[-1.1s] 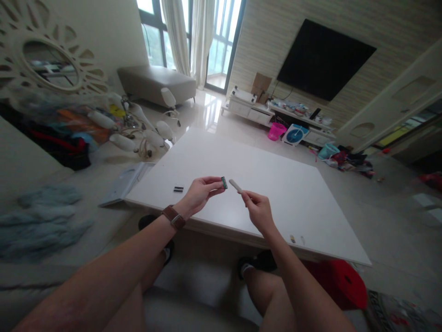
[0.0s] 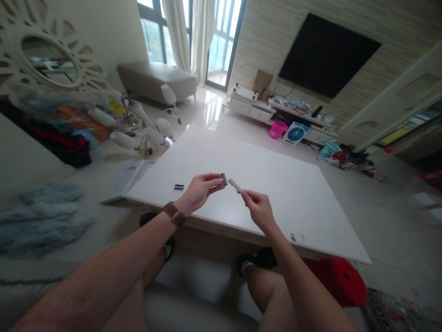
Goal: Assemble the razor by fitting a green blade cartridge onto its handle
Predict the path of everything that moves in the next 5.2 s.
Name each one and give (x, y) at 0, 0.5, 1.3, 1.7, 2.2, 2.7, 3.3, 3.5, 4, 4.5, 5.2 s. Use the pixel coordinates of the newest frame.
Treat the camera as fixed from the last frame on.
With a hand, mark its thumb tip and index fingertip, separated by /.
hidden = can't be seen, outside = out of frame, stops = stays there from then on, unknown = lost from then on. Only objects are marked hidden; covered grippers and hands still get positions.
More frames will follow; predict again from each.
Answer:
green razor blade cartridge: (224, 179) (224, 179) (226, 183) (226, 180) (229, 187) (229, 187) (229, 186) (229, 186) (228, 184) (229, 187) (229, 189)
left hand: (224, 181)/(222, 178) (225, 181)/(222, 178) (227, 183)/(226, 180) (228, 184)/(226, 181) (230, 188)/(229, 184) (230, 187)/(229, 184) (230, 187)/(229, 183) (230, 187)/(229, 183) (231, 188)/(230, 183) stops

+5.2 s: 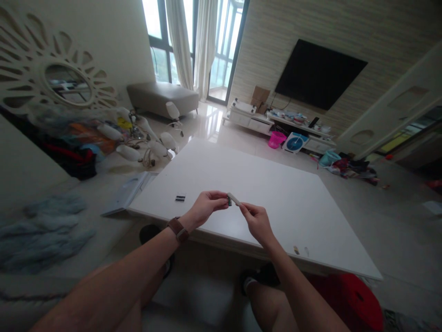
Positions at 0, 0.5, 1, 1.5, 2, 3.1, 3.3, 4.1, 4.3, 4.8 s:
green razor blade cartridge: (229, 200) (229, 201) (228, 201) (228, 200) (229, 197) (229, 197) (228, 197) (227, 195) (225, 190) (222, 188)
beige toothbrush: (238, 203) (236, 203) (236, 202) (236, 202) (241, 200) (242, 199) (237, 201) (245, 198) (235, 201) (247, 198)
left hand: (231, 202)/(231, 197) (230, 203)/(230, 199) (231, 203)/(231, 199) (230, 203)/(230, 198) (230, 200)/(230, 195) (230, 200)/(230, 195) (230, 199)/(229, 194) (228, 196)/(227, 193) (226, 194)/(224, 191) (224, 189)/(221, 186)
right hand: (239, 206)/(235, 209) (239, 206)/(234, 209) (239, 206)/(233, 207) (238, 206)/(233, 207) (243, 204)/(237, 203) (243, 204)/(238, 204) (243, 204)/(237, 204) (243, 205)/(238, 206) (241, 205)/(236, 208) (248, 204)/(243, 209)

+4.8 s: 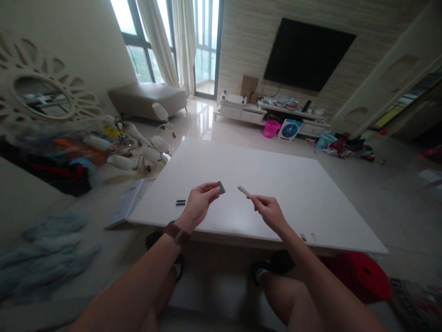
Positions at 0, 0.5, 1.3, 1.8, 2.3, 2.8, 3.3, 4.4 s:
green razor blade cartridge: (221, 187) (216, 181) (218, 182) (212, 177) (209, 175) (200, 170) (200, 170) (189, 166)
beige toothbrush: (248, 194) (253, 213) (233, 248) (252, 212) (237, 208) (213, 245) (231, 204) (196, 228)
left hand: (223, 188)/(220, 186) (216, 182)/(213, 179) (218, 183)/(215, 180) (212, 179)/(209, 176) (207, 176)/(205, 173) (198, 172)/(196, 168) (198, 172)/(195, 169) (189, 168)/(184, 165)
right hand: (250, 200)/(246, 205) (257, 215)/(255, 216) (241, 242)/(241, 242) (256, 216)/(252, 216) (241, 213)/(238, 212) (223, 240)/(222, 238) (234, 211)/(228, 209) (207, 227)/(201, 226)

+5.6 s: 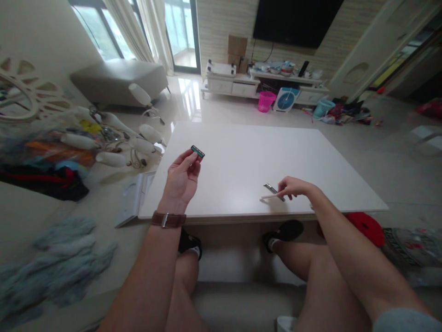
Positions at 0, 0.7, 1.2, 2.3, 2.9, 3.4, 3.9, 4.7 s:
green razor blade cartridge: (198, 152) (209, 156) (214, 158) (217, 159) stops
beige toothbrush: (274, 196) (276, 188) (281, 199) (275, 202) (282, 201) (284, 200) (290, 198) (291, 201)
left hand: (198, 153)/(192, 150) (208, 158)/(205, 154) (212, 159)/(209, 156) (216, 161)/(214, 157) stops
right hand: (278, 195)/(280, 196) (281, 190)/(284, 192) (285, 200)/(287, 200) (281, 203)/(282, 202) (286, 202)/(289, 201) (287, 202)/(290, 200) (295, 200)/(296, 199) (296, 201)/(298, 201)

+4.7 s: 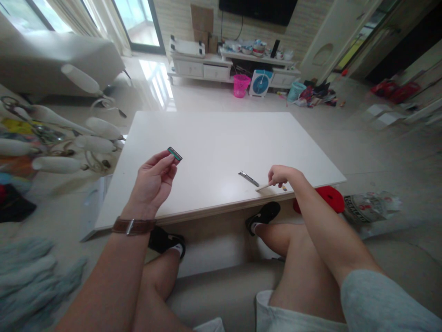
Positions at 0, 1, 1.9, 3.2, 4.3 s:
green razor blade cartridge: (175, 155) (191, 161) (190, 158) (208, 172) (209, 171)
beige toothbrush: (265, 187) (233, 205) (237, 202) (220, 170) (222, 168)
left hand: (175, 156)/(169, 153) (193, 162)/(188, 159) (191, 160)/(185, 156) (208, 169)/(205, 167) (208, 171)/(207, 168)
right hand: (269, 187)/(271, 186) (241, 198)/(243, 197) (243, 195)/(245, 194) (228, 174)/(219, 170) (228, 175)/(220, 173)

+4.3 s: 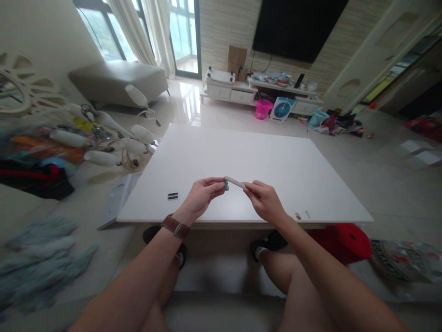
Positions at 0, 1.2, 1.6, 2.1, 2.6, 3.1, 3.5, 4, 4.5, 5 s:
green razor blade cartridge: (226, 184) (226, 184) (226, 186) (226, 184) (224, 180) (223, 181) (222, 179) (225, 181) (230, 188) (232, 195)
beige toothbrush: (238, 184) (240, 183) (237, 186) (240, 184) (234, 189) (242, 183) (234, 188) (242, 182) (245, 183) (246, 191)
left hand: (226, 184)/(224, 181) (226, 184)/(224, 181) (226, 184)/(225, 181) (226, 184)/(224, 180) (226, 184)/(224, 180) (223, 181)/(221, 179) (224, 181)/(221, 179) (225, 182)/(222, 179) (229, 189)/(227, 182) (233, 196)/(230, 192)
right hand: (243, 191)/(235, 187) (244, 192)/(237, 188) (243, 192)/(235, 188) (244, 192)/(237, 187) (243, 193)/(235, 188) (245, 191)/(238, 187) (241, 195)/(234, 192) (246, 188)/(239, 188) (249, 193)/(240, 192) (247, 200)/(243, 204)

